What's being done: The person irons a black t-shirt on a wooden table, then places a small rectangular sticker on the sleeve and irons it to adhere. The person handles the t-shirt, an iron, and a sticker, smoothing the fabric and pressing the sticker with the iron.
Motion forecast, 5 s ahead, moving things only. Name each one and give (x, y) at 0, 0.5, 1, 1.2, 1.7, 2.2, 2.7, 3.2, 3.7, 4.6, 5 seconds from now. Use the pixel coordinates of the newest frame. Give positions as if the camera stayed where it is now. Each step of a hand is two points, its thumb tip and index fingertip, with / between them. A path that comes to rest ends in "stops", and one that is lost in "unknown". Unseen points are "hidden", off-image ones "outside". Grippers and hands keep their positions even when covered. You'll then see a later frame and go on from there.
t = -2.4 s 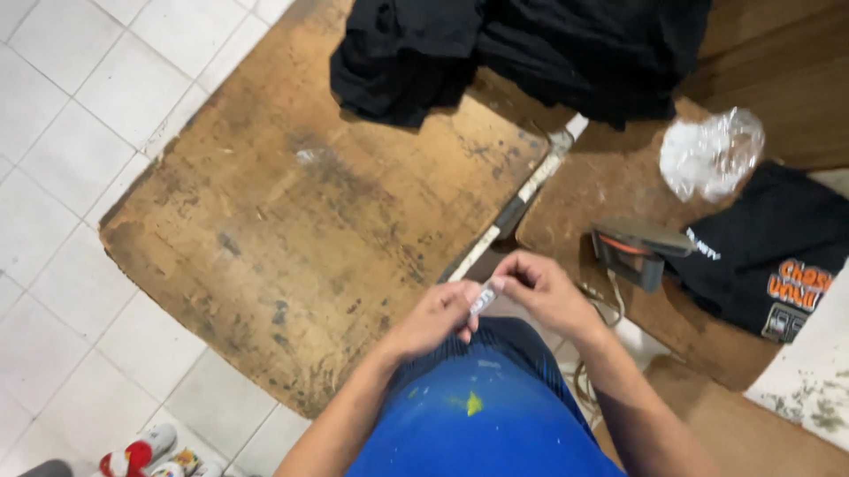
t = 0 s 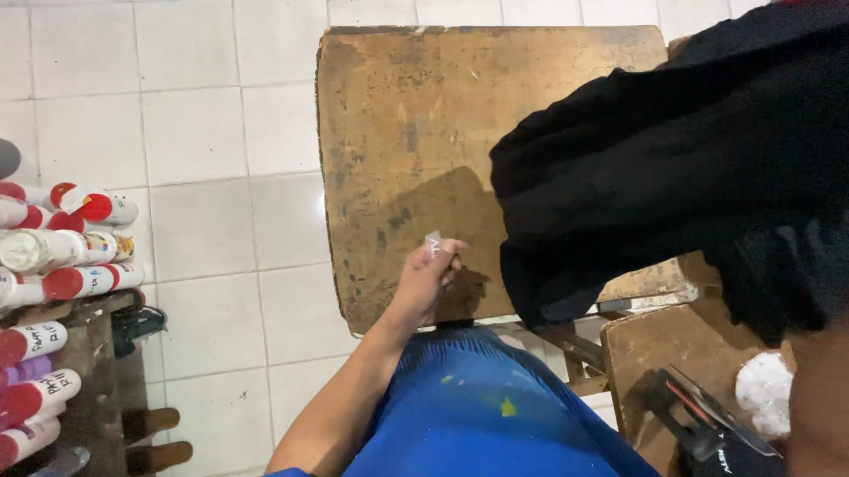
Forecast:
black t-shirt: hidden (671, 171) (678, 151) (668, 151) (560, 81) (576, 134) (477, 134) (472, 141) (481, 136) (493, 142) (512, 128)
small rectangular sticker with white lettering: (434, 244) (458, 218) (470, 223) (455, 215) (224, 79) (384, 279) (417, 274) (423, 274) (452, 257) (501, 253) (523, 252)
left hand: (450, 242)/(462, 244) (494, 216)/(493, 215) (499, 215)/(505, 217) (467, 198)/(486, 216) (273, 41)/(261, 66) (413, 270)/(399, 288) (432, 263)/(413, 258) (443, 266)/(432, 259) (482, 254)/(470, 259) (505, 261)/(502, 253) (526, 254)/(529, 242)

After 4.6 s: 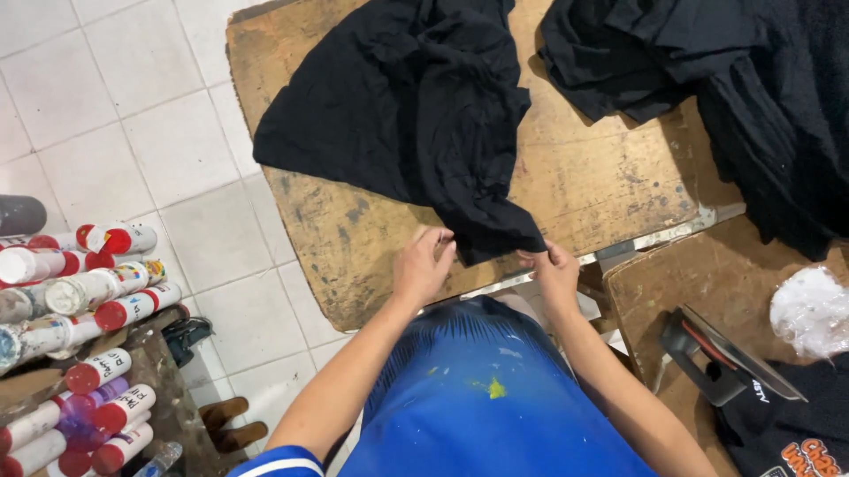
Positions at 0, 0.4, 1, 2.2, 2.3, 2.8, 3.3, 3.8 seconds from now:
black t-shirt: (418, 113) (430, 94) (413, 97) (434, 86) (434, 77) (429, 80) (411, 92) (413, 94)
small rectangular sticker with white lettering: (449, 239) (472, 232) (434, 231) (448, 114) (454, 94) (416, 242) (443, 268) (380, 292)
left hand: (455, 246)/(453, 236) (478, 233)/(477, 221) (440, 228)/(439, 216) (452, 127)/(450, 119) (456, 110)/(454, 96) (436, 230)/(434, 248) (460, 264)/(461, 274) (406, 273)/(396, 272)
right hand: (535, 244)/(530, 239) (517, 229)/(513, 216) (506, 231)/(503, 221) (545, 236)/(530, 214) (539, 238)/(524, 217) (473, 132)/(465, 121) (439, 61)/(446, 64) (424, 111)/(440, 107)

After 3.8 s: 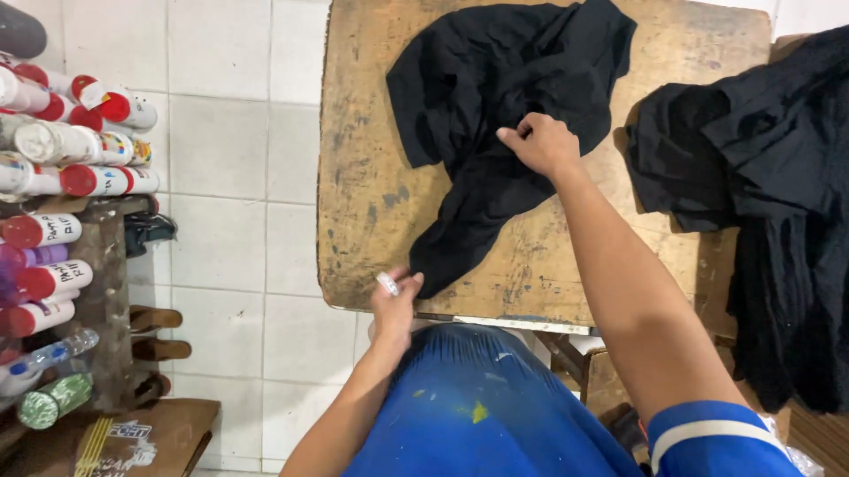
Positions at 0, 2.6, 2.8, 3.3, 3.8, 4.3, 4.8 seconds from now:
black t-shirt: (504, 113) (609, 246) (545, 223) (538, 201) stops
small rectangular sticker with white lettering: (387, 284) (356, 280) (366, 274) (382, 264) (392, 257) (390, 255) (396, 260)
left hand: (421, 276)/(409, 271) (390, 267)/(392, 249) (405, 260)/(399, 235) (409, 245)/(402, 222) (411, 256)/(394, 225) (403, 259)/(392, 221) (398, 251)/(396, 218)
right hand: (505, 132)/(519, 134) (739, 307)/(791, 362) (634, 269)/(629, 252) (588, 240)/(595, 225) (582, 267)/(617, 253) (448, 300)/(446, 261) (425, 293)/(427, 249)

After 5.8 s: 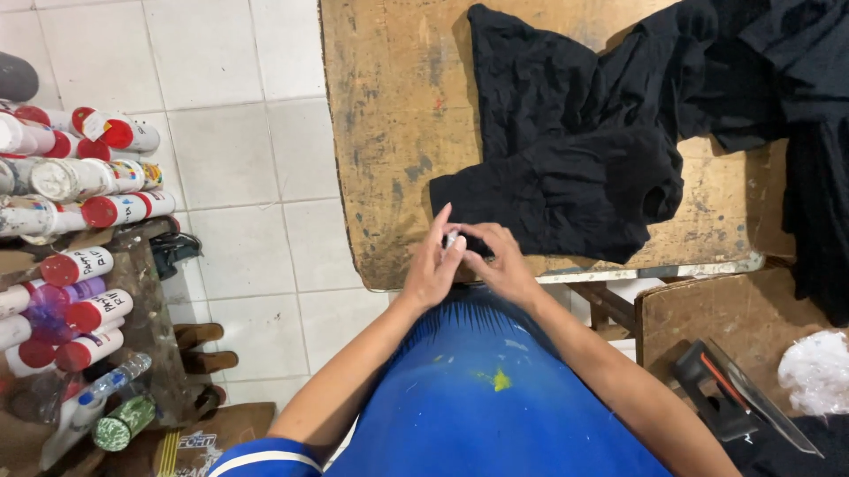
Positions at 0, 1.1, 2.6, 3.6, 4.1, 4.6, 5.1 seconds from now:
small rectangular sticker with white lettering: (452, 240) (473, 220) (493, 240) (489, 235) (495, 233) stops
left hand: (464, 243)/(451, 206) (436, 199)/(438, 180) (480, 266)/(474, 248) (491, 234)/(485, 237) (496, 231)/(490, 237) stops
right hand: (465, 259)/(462, 233) (481, 217)/(478, 209) (505, 254)/(510, 246) (692, 185)/(696, 172) (728, 166)/(709, 146) (705, 172)/(696, 164) (718, 158)/(704, 161)

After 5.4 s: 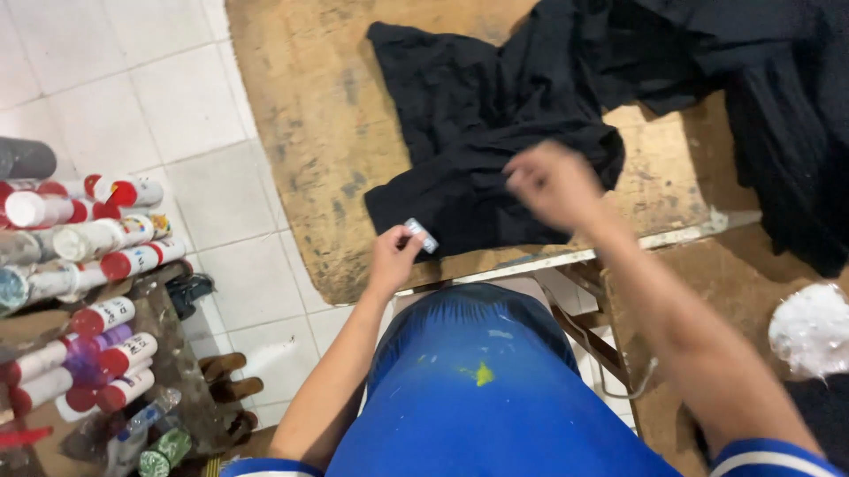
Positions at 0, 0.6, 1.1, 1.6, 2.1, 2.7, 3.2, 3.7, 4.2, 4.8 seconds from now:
small rectangular sticker with white lettering: (422, 236) (413, 222) stops
left hand: (424, 237)/(419, 239) (373, 223)/(370, 211) (381, 269)/(376, 236) (424, 253)/(392, 207) (427, 251)/(394, 206) (427, 251)/(395, 206) (427, 251)/(399, 204) (420, 255)/(399, 207) (422, 268)/(413, 225) (411, 257)/(409, 225)
right hand: (513, 185)/(508, 171) (415, 226)/(414, 221) (417, 223)/(417, 223) (418, 223)/(420, 219) (415, 223)/(418, 219) (416, 224)/(417, 220) (421, 221)/(427, 216) (437, 239)/(419, 228) (440, 241)/(420, 229) (441, 241)/(424, 233)

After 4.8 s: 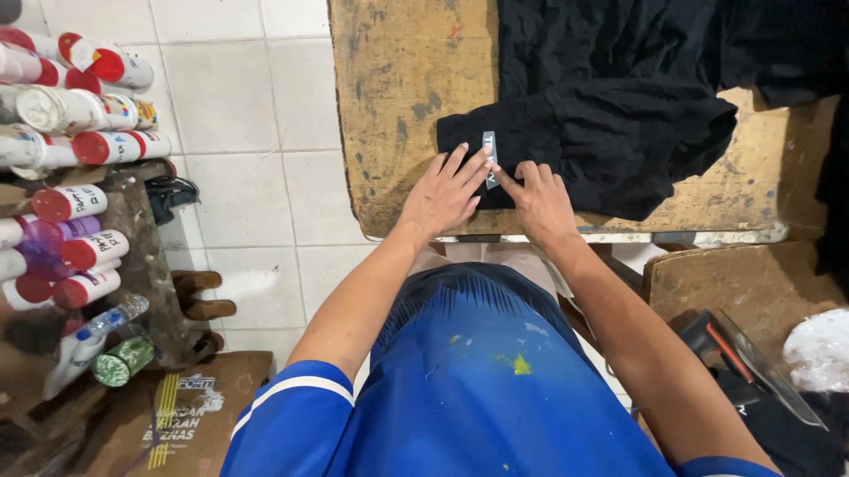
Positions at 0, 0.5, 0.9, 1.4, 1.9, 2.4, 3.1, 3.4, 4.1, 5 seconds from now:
clothes iron: (736, 364) (736, 364) (736, 364) (736, 364) (736, 364) (736, 364) (736, 364) (736, 364) (771, 387) (614, 259)
left hand: (478, 200)/(490, 162) (479, 193)/(492, 162) (468, 178)/(487, 157) (449, 160)/(482, 151) (448, 138)/(485, 144) (450, 166)/(495, 155) (456, 180)/(497, 165) (458, 181)/(500, 169) (458, 189)/(504, 172) (453, 183)/(494, 167)
right hand: (519, 189)/(499, 176) (519, 202)/(501, 183) (518, 206)/(502, 188) (510, 209)/(503, 187) (504, 212)/(502, 185) (505, 212)/(503, 184) (605, 362)/(621, 355) (668, 367)/(703, 400) (712, 368)/(732, 380) (591, 271)/(608, 277)

